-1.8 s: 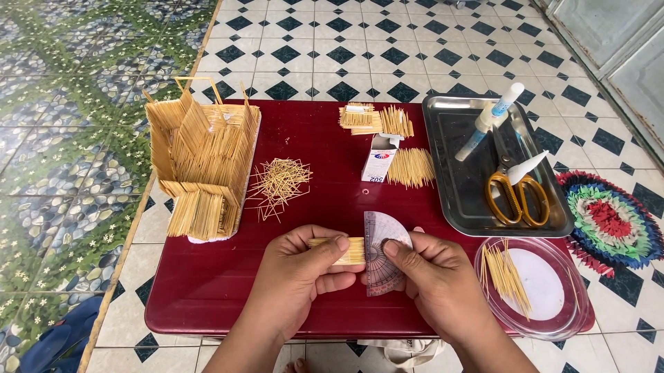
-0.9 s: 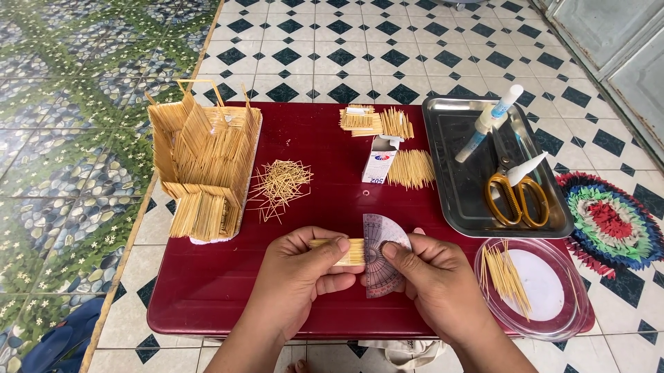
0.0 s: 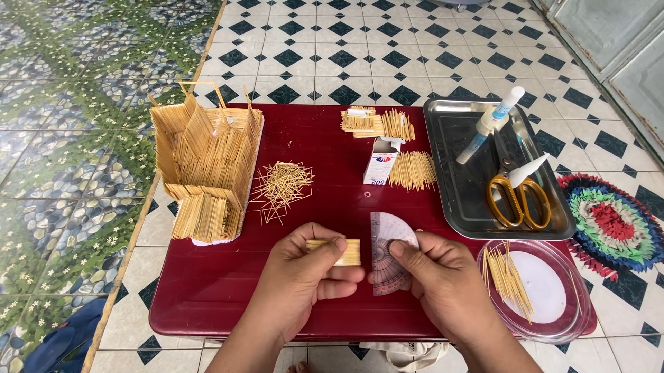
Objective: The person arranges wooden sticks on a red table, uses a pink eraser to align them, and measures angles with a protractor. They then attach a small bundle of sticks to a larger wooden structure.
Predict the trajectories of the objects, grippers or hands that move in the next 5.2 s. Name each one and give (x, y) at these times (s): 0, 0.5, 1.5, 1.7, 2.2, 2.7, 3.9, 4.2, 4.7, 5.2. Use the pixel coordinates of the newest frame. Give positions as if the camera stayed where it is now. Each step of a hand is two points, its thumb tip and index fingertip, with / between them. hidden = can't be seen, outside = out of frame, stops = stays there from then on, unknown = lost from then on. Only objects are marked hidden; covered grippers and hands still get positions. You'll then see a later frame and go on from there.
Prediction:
small flat bundle of wooden sticks: (334, 252) (347, 255) (343, 248) (344, 251) (343, 249) (346, 252) (346, 253) (345, 253) (340, 244) (360, 271)
clear plastic protractor: (391, 253) (389, 257) (393, 250) (393, 250) (392, 250) (393, 249) (392, 249) (392, 249) (404, 247) (480, 212)
left hand: (346, 240)/(343, 241) (361, 257)/(363, 251) (351, 245)/(351, 244) (352, 249)/(353, 245) (351, 248)/(354, 245) (354, 250)/(355, 249) (352, 250)/(356, 249) (354, 250)/(356, 248) (350, 250)/(348, 249) (362, 266)/(363, 264)
right hand: (394, 247)/(380, 249) (394, 250)/(377, 254) (396, 244)/(381, 241) (396, 244)/(383, 243) (394, 246)/(380, 241) (395, 244)/(379, 242) (395, 243)/(379, 240) (395, 243)/(379, 240) (408, 245)/(395, 238) (484, 216)/(470, 206)

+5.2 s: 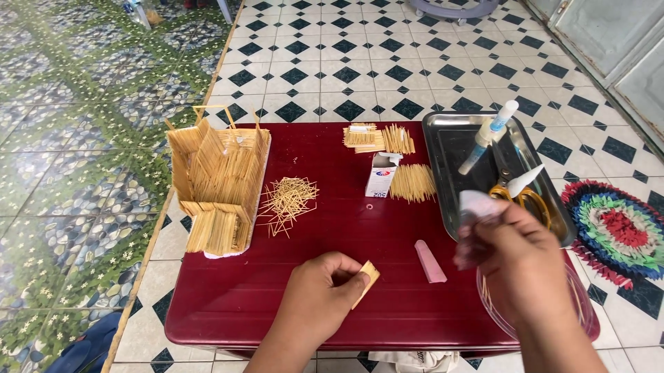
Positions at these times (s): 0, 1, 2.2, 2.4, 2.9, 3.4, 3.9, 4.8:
small flat bundle of wooden sticks: (364, 283) (463, 237) (416, 223) stops
clear plastic protractor: (478, 224) (566, 206) (563, 202) (559, 205) (549, 207) (547, 207) (542, 208) (444, 242)
wooden stick house model: (218, 185) (218, 185) (218, 185) (218, 185) (220, 182) (201, 185) (180, 190) (272, 223)
left hand: (366, 278)/(367, 276) (461, 229)/(453, 216) (196, 283)/(168, 275) (223, 275)/(165, 253) (254, 247)/(197, 245) (203, 256)/(174, 241) (153, 262)/(127, 240) (155, 330)/(162, 275)
right hand: (482, 228)/(469, 218) (571, 213)/(567, 193) (572, 209)/(572, 192) (570, 210)/(568, 191) (560, 211)/(559, 198) (558, 211)/(558, 200) (549, 210)/(549, 201) (454, 231)/(445, 229)

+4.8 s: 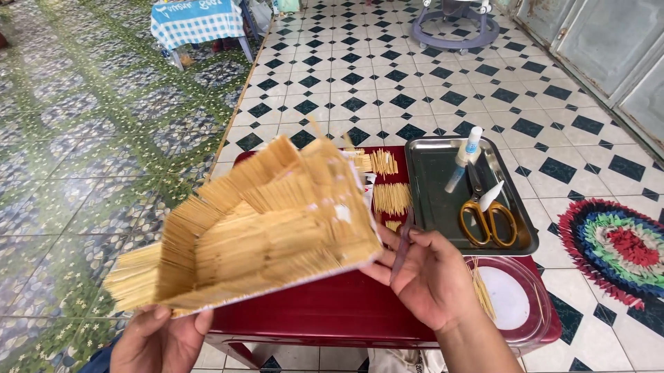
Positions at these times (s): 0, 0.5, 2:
clear plastic protractor: (403, 245) (404, 252) (441, 235)
wooden stick house model: (265, 230) (293, 255) (251, 244)
left hand: (169, 308)/(177, 268) (157, 299)/(207, 256) (216, 288)/(273, 265)
right hand: (410, 235)/(404, 233) (410, 236)/(400, 232) (452, 210)/(440, 203)

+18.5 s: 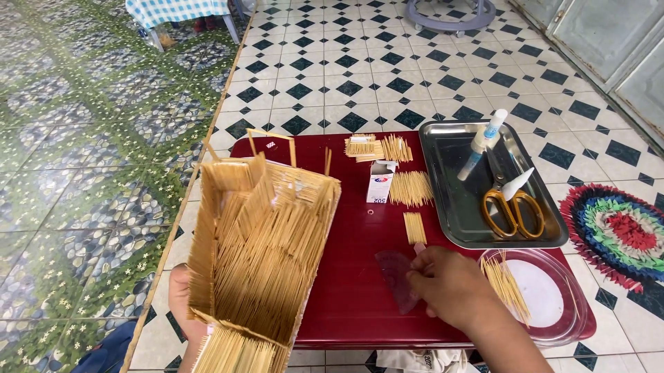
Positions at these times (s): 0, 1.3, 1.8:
clear plastic protractor: (398, 280) (468, 238) (468, 238)
wooden stick house model: (261, 254) (367, 295) (382, 296)
left hand: (211, 355)/(193, 346) (327, 290)/(328, 258) (338, 300)/(331, 260)
right hand: (411, 275)/(411, 278) (490, 230)/(486, 246) (486, 231)/(485, 246)

